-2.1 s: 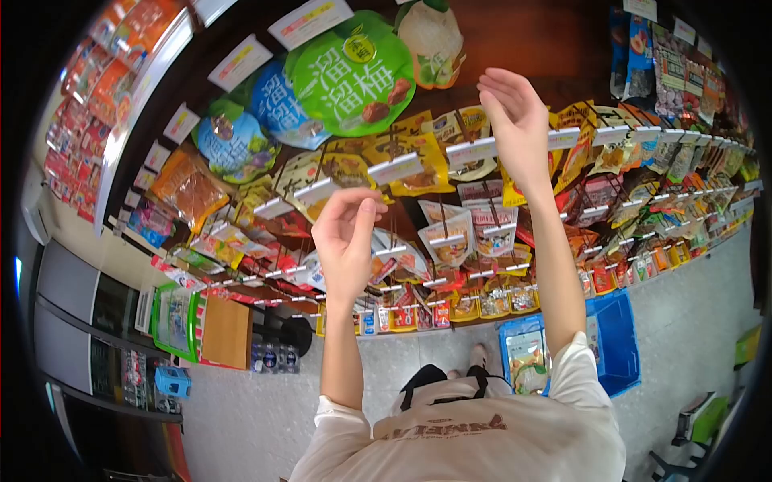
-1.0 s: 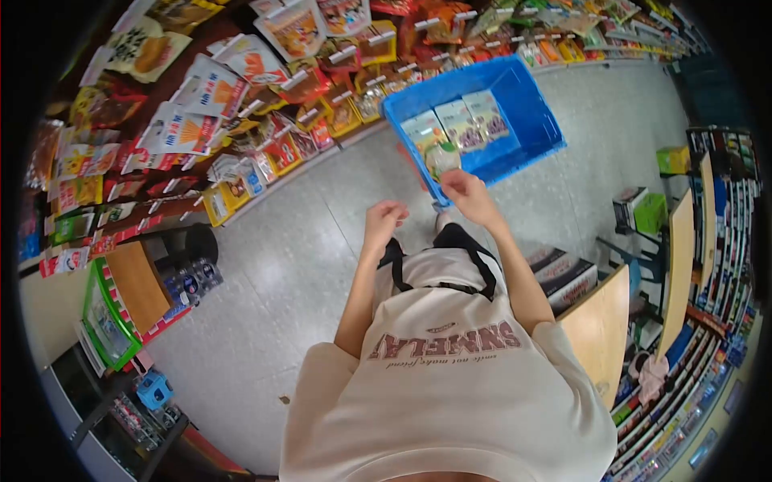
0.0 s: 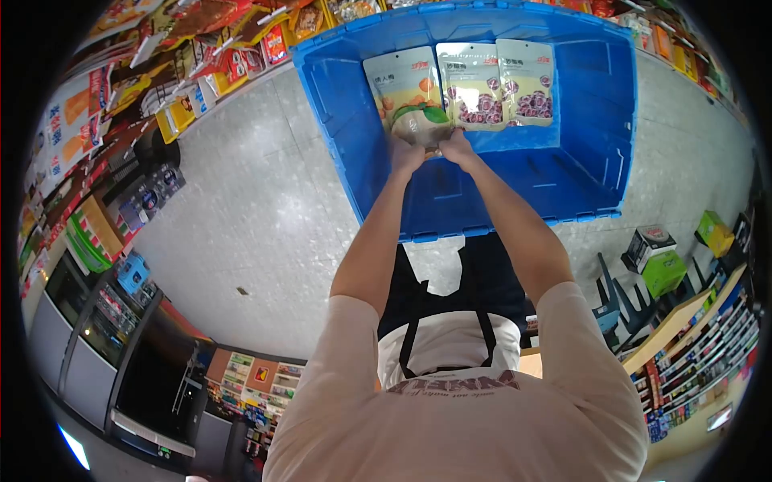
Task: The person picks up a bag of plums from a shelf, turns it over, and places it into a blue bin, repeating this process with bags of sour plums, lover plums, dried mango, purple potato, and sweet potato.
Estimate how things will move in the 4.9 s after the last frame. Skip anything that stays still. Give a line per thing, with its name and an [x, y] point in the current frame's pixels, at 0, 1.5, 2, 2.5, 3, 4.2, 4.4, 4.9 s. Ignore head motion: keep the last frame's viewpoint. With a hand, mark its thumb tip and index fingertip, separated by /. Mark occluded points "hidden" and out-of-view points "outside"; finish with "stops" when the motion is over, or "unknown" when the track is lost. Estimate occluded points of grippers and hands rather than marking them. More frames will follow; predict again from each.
round cream and orange plum pouch: [422, 125] [135, 403] hidden hidden hidden hidden hidden hidden
left hand: [418, 144]/[393, 127] [142, 413]/[114, 380] unknown
right hand: [437, 142]/[454, 132] [156, 430]/[131, 399] unknown

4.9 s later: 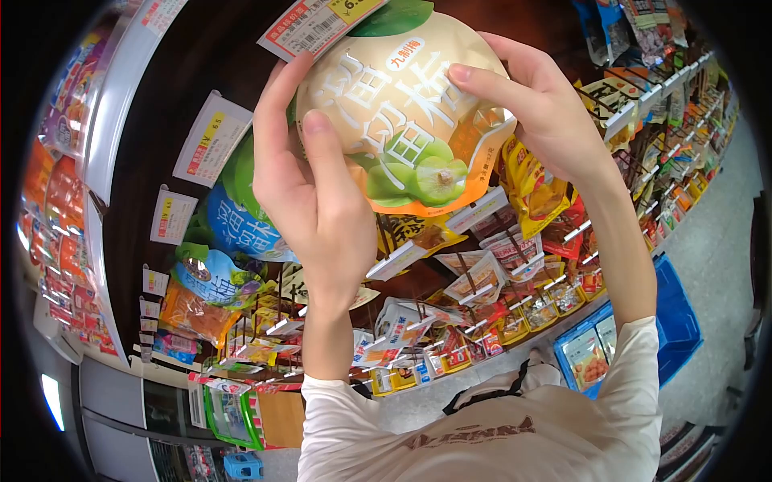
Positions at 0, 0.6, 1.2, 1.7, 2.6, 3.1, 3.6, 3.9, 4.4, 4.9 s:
round cream and orange plum pouch: [408, 106] [404, 102] [386, 92] [406, 72] [389, 89] [407, 99] stops
left hand: [314, 112]/[311, 62] [304, 114]/[293, 61] [305, 190]/[301, 164] [325, 185]/[281, 166] [376, 202]/[298, 161] [373, 231]/[332, 219] [408, 413]/[400, 415] [499, 447]/[495, 444] [534, 465]/[530, 458] [618, 425]/[611, 422]
right hand: [453, 73]/[428, 52] [445, 80]/[429, 58] [431, 81]/[425, 68] [452, 46]/[445, 27] [431, 86]/[426, 69] [522, 127]/[529, 69] [590, 379]/[591, 367] [569, 453]/[571, 443] [594, 462]/[597, 450] [657, 371]/[658, 363]

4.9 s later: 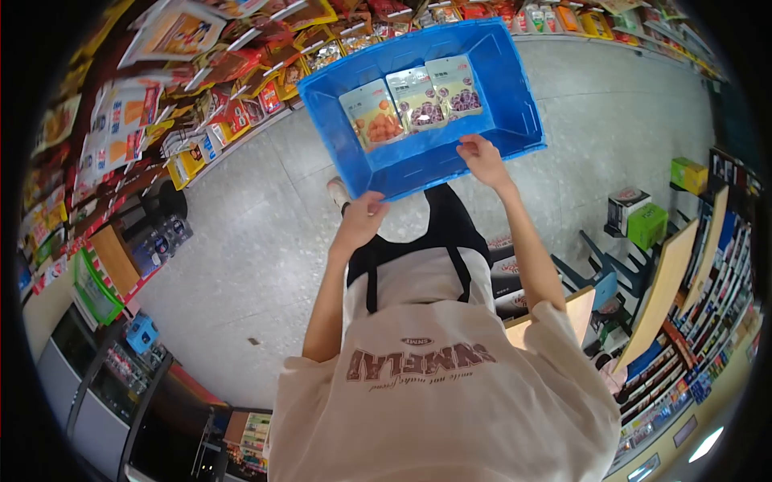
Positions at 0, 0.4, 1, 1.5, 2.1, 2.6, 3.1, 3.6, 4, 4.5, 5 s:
pale green and yellow sour plum bag: [455, 88] [455, 88] [455, 88] [458, 86] [455, 99] [307, 162] [141, 243] [46, 251] hidden hidden hidden
left hand: [387, 204]/[380, 198] [444, 111]/[429, 107] [443, 102]/[434, 97] [449, 100]/[436, 100] [434, 118]/[423, 114] [304, 208]/[301, 181] [162, 289]/[144, 258] [82, 302]/[69, 270] unknown
right hand: [457, 146]/[461, 137] [469, 106]/[481, 99] [465, 101]/[477, 97] [462, 96]/[465, 93] [472, 113]/[466, 108] [353, 183]/[347, 161] [162, 237]/[154, 194] unknown

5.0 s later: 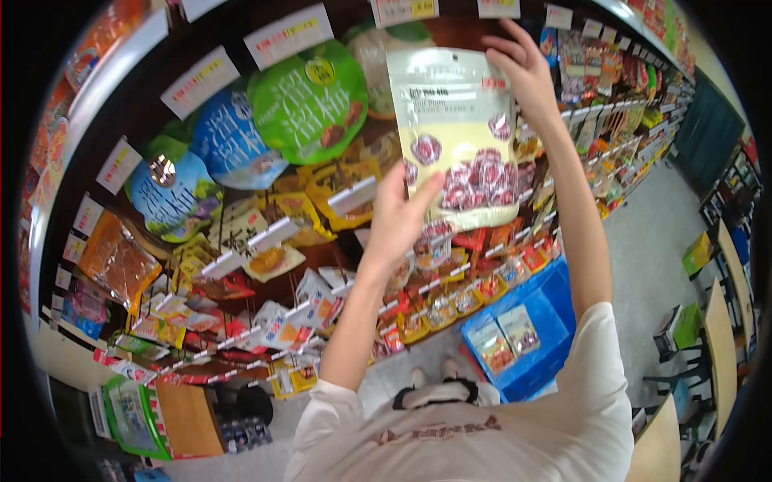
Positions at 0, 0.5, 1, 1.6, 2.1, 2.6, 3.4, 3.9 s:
pale green and yellow sour plum bag: [455, 139] [456, 130] [463, 119] [466, 110] [469, 110] [460, 117] [464, 127] [465, 124]
left hand: [441, 176]/[439, 161] [442, 169]/[441, 155] [449, 157]/[448, 146] [449, 147]/[449, 135] [452, 146]/[452, 134] [445, 151]/[445, 140] [446, 158]/[446, 147] [445, 157]/[446, 146]
right hand: [491, 52]/[502, 24] [512, 41]/[524, 5] [511, 50]/[515, 17] [513, 57]/[509, 23] [513, 60]/[510, 25] [500, 64]/[497, 31] [500, 74]/[495, 41] [501, 73]/[496, 35]

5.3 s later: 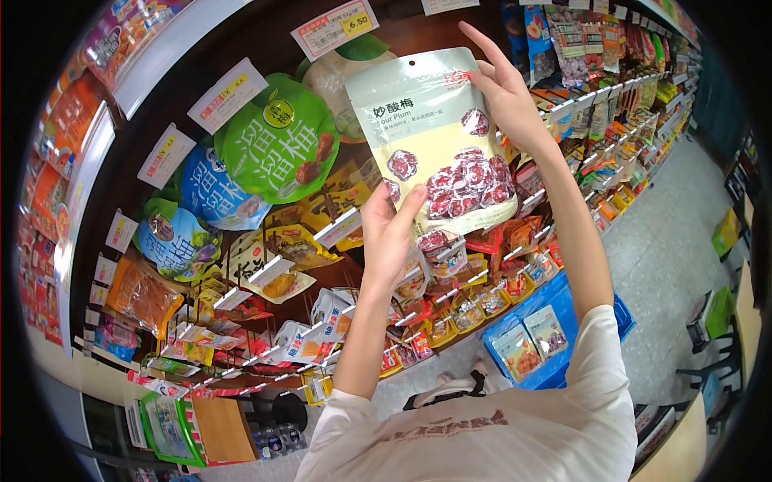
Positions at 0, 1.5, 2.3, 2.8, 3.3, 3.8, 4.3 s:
pale green and yellow sour plum bag: [433, 142] [463, 128] [501, 115] [508, 106] [500, 98] [489, 90] [494, 82]
left hand: [420, 187]/[421, 171] [442, 168]/[443, 155] [496, 152]/[486, 133] [497, 93]/[453, 53] [457, 27]/[437, 8] [459, 21]/outside [460, 20]/outside
right hand: [470, 75]/[461, 28] [497, 88]/[498, 64] [547, 130]/[533, 113] [551, 123]/[541, 104] [545, 118]/[532, 97] [536, 107]/[520, 86] [540, 96]/[523, 75]

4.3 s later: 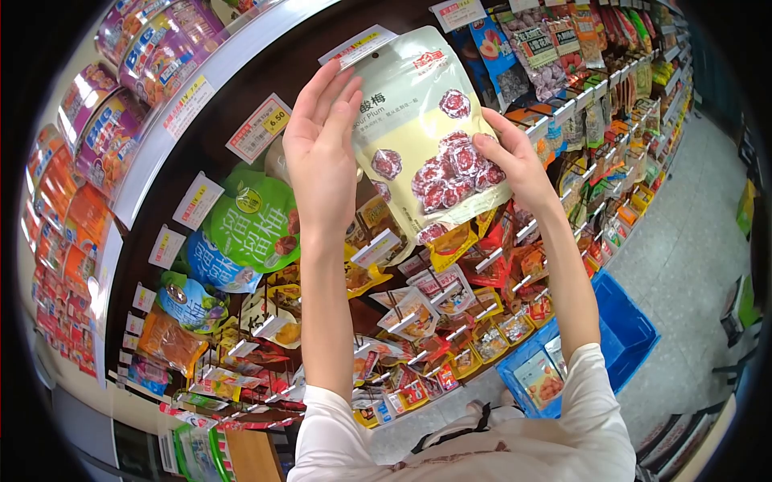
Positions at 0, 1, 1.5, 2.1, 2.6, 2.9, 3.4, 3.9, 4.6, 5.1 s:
pale green and yellow sour plum bag: [427, 133] [418, 138] [410, 131] [410, 134] [400, 125] [395, 120] [400, 118] [396, 117] [396, 138] hidden
left hand: [347, 95]/[339, 65] [347, 100]/[334, 70] [350, 156]/[347, 123] [363, 184]/[353, 147] [362, 192]/[348, 153] [362, 203]/[345, 168] [326, 294]/[302, 269] [302, 337]/[276, 323] [325, 364]/[306, 350] [383, 420]/[378, 413]
right hand: [476, 136]/[462, 114] [453, 129]/[438, 114] [437, 121]/[431, 102] [429, 104]/[426, 88] [424, 113]/[419, 96] [421, 114]/[419, 99] [418, 115]/[427, 95] [414, 118]/[409, 107] [426, 113]/[430, 95] [577, 210]/[584, 188]

